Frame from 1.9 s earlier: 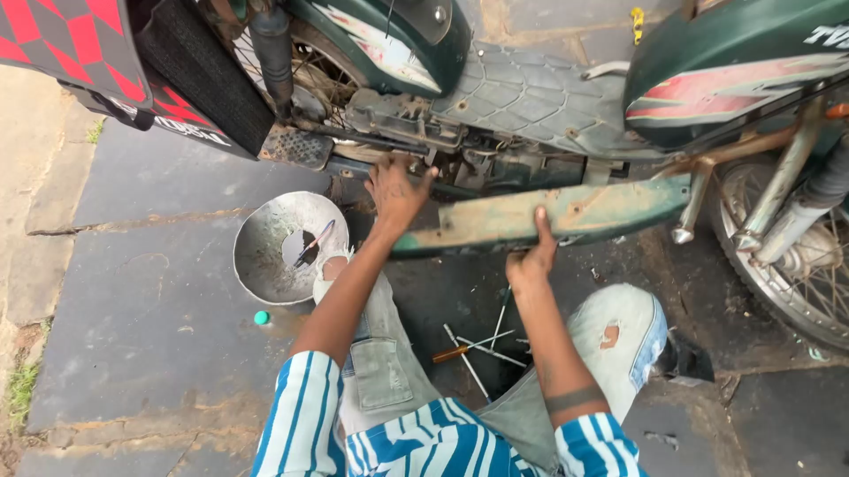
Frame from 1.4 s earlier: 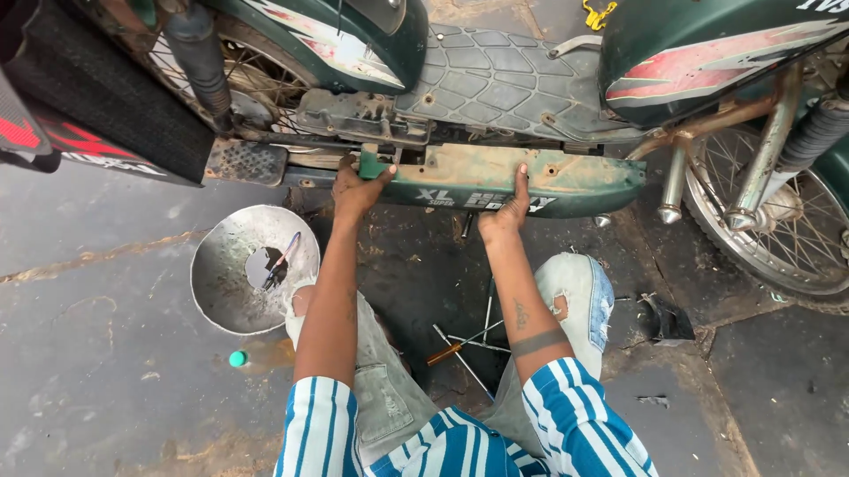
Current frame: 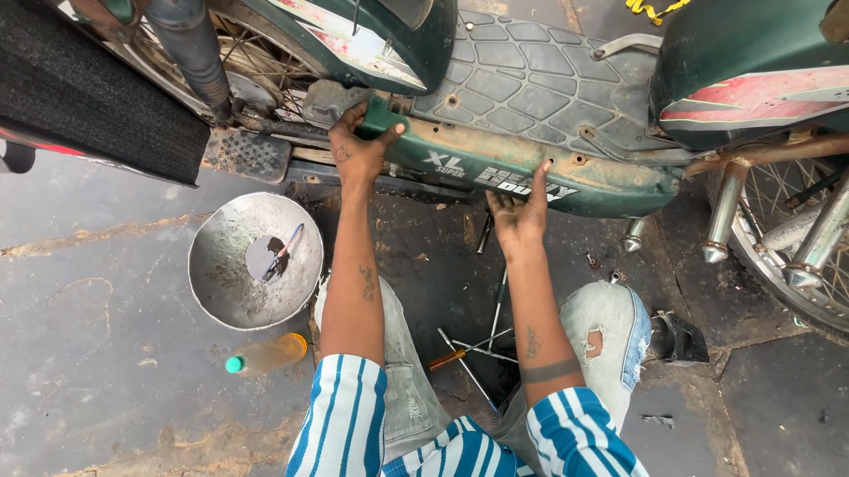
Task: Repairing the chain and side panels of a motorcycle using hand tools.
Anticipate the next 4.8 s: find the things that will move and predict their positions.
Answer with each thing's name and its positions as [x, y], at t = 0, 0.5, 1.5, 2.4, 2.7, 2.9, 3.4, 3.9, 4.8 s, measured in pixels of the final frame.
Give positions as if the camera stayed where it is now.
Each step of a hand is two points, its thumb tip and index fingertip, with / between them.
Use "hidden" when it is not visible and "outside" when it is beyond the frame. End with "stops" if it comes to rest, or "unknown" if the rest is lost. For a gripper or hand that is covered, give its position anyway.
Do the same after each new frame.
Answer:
green XL Heavy Duty side panel: [515, 166] [509, 165] [513, 154] [514, 156] [511, 150] [491, 153] [536, 154] stops
left hand: [403, 128]/[371, 107] [404, 112]/[380, 101] [414, 122]/[365, 90] [421, 126]/[368, 92] [402, 121]/[342, 101] [384, 100]/[324, 93] [561, 239]/[566, 214] [495, 277]/[512, 252] [517, 264]/[512, 242]
right hand: [548, 169]/[532, 179] [625, 168]/[619, 162] [603, 167]/[605, 159] [604, 173]/[596, 168] [568, 244]/[570, 240] [518, 313]/[526, 308] [623, 283]/[627, 276] [603, 278]/[612, 271] [514, 291]/[513, 284]

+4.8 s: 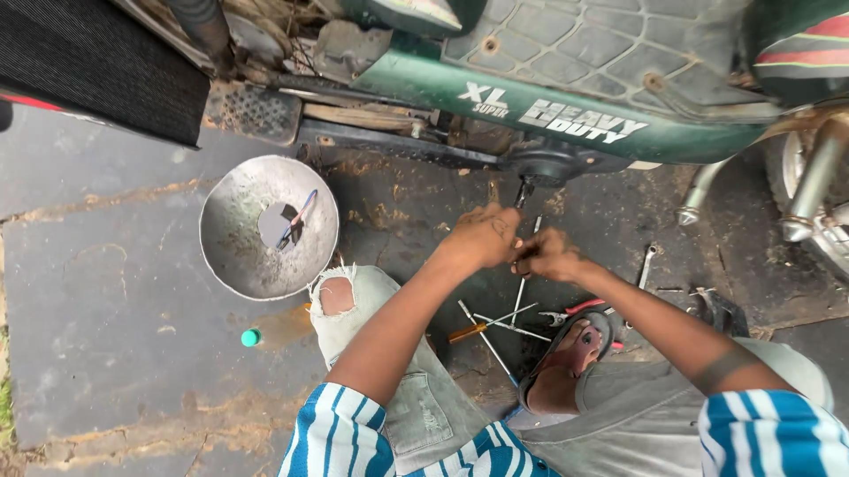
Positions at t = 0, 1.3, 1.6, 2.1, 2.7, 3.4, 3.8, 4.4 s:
green XL Heavy Duty side panel: [550, 117] [550, 117] [550, 117] [550, 117] [544, 120] [542, 118] [540, 121] [534, 124]
small panel bolt: hidden [515, 155] [513, 164] [528, 123] [482, 63] [483, 57] [483, 59] [474, 68]
left hand: [523, 242]/[518, 218] [510, 157]/[509, 144] [510, 166]/[516, 160] [497, 135]/[498, 123] [414, 87]/[376, 70] [407, 66]/[389, 70] stops
right hand: [518, 267]/[517, 260] [526, 169]/[529, 150] [522, 170]/[521, 152] [531, 129]/[534, 110] [502, 61]/[486, 57] [499, 57]/[488, 55] [496, 61]/[495, 59] [476, 69]/[502, 68]

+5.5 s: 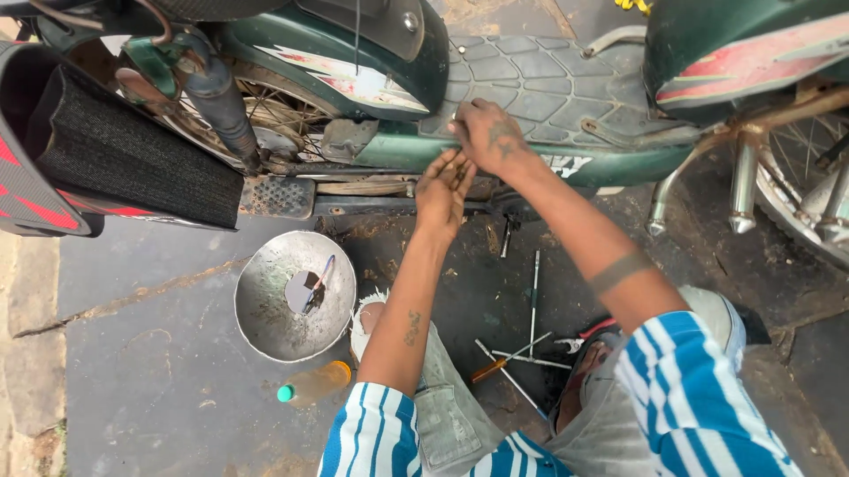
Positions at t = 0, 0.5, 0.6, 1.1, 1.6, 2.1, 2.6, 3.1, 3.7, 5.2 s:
green XL Heavy Duty side panel: [520, 162] [520, 162] [520, 162] [520, 162] [522, 160] [516, 161] [518, 159] [498, 163] [491, 166] [517, 150]
small panel bolt: hidden [536, 159] [554, 147] [590, 120] [594, 129] [590, 126] [584, 125] [578, 125] [572, 126] [578, 105]
left hand: [451, 164]/[455, 151] [527, 154]/[535, 147] [547, 147]/[550, 144] [585, 179]/[586, 184] [633, 156]/[637, 168] [522, 165]/[516, 172] [568, 155]/[573, 150] [562, 152]/[571, 150] [566, 156]/[565, 144] [577, 145]/[582, 138]
right hand: [454, 125]/[461, 120] [543, 166]/[544, 149] [564, 152]/[563, 135] [596, 119]/[597, 110] [595, 126]/[599, 121] [594, 128]/[594, 119] [594, 127]/[591, 122] [573, 126]/[589, 122] [574, 124]/[601, 131] [583, 110]/[605, 120]

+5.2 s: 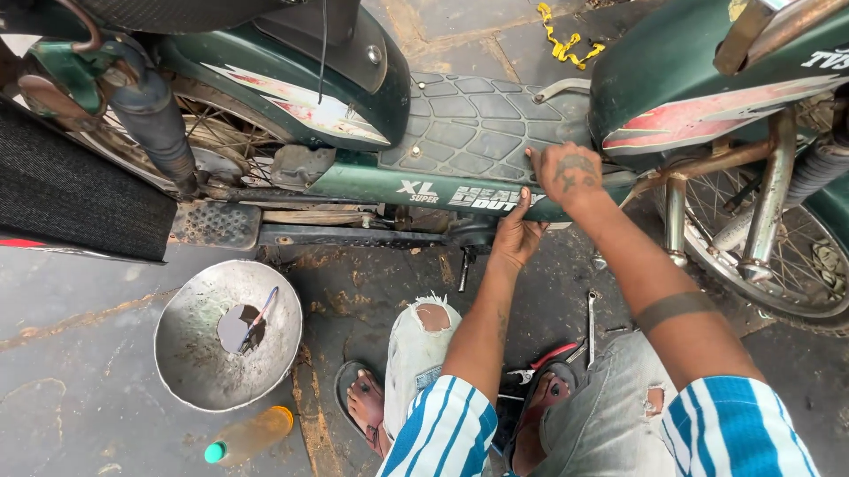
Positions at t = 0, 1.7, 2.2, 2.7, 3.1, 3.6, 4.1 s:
green XL Heavy Duty side panel: [472, 193] hidden hidden [437, 191] stops
blue T-handle socket wrench: hidden [478, 429] [476, 391] [474, 336] [442, 337] [486, 305] [535, 270]
motorcycle front wheel and steering fork: [776, 238] [776, 238] [776, 238] [776, 238] [776, 238] [772, 222] [760, 180]
right hand: [533, 159]/[553, 169] [454, 412]/[472, 405] [438, 420]/[445, 416] [476, 366]/[488, 351] [441, 350]/[455, 351] [483, 316]/[486, 300] [533, 276]/[540, 260]

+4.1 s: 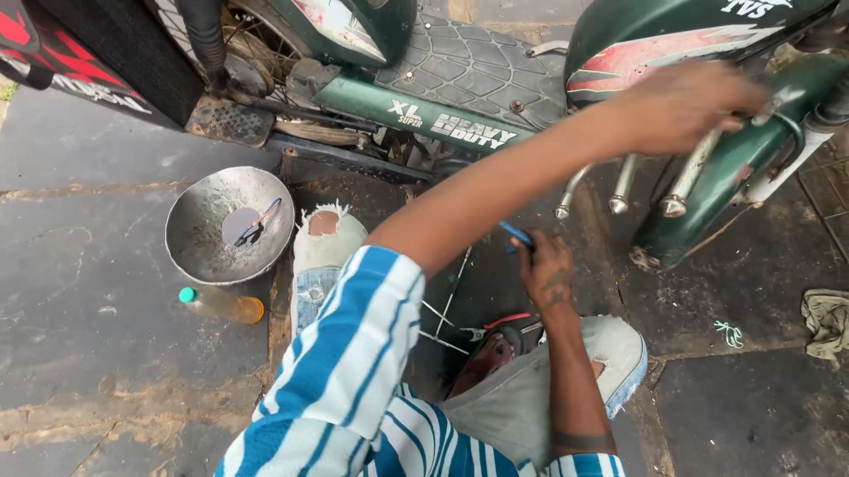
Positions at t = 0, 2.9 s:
blue T-handle socket wrench: [523, 238] [610, 36]
motorcycle front wheel and steering fork: [736, 166] [736, 124]
left hand: [728, 128]/[759, 102] [527, 161]/[536, 111]
right hand: [519, 243]/[529, 230] outside

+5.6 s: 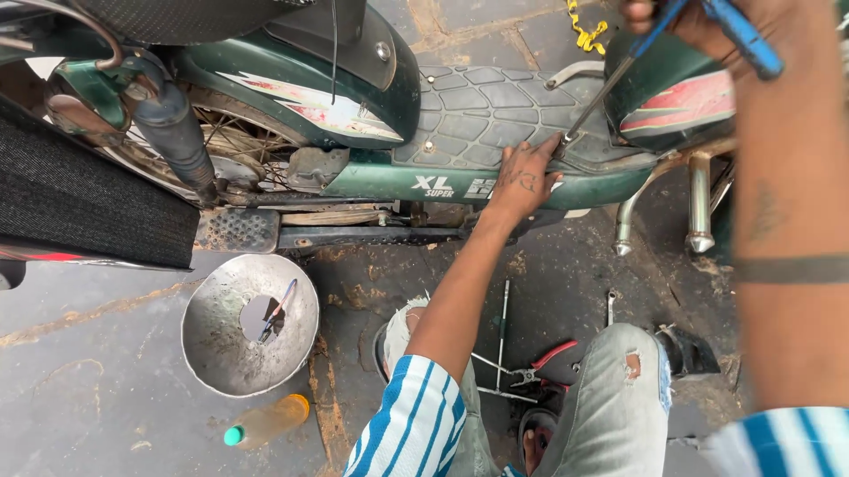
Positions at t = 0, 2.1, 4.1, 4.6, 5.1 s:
left hand: [559, 179]/[559, 133] [574, 188]/[571, 143] [563, 175]/[559, 125] stops

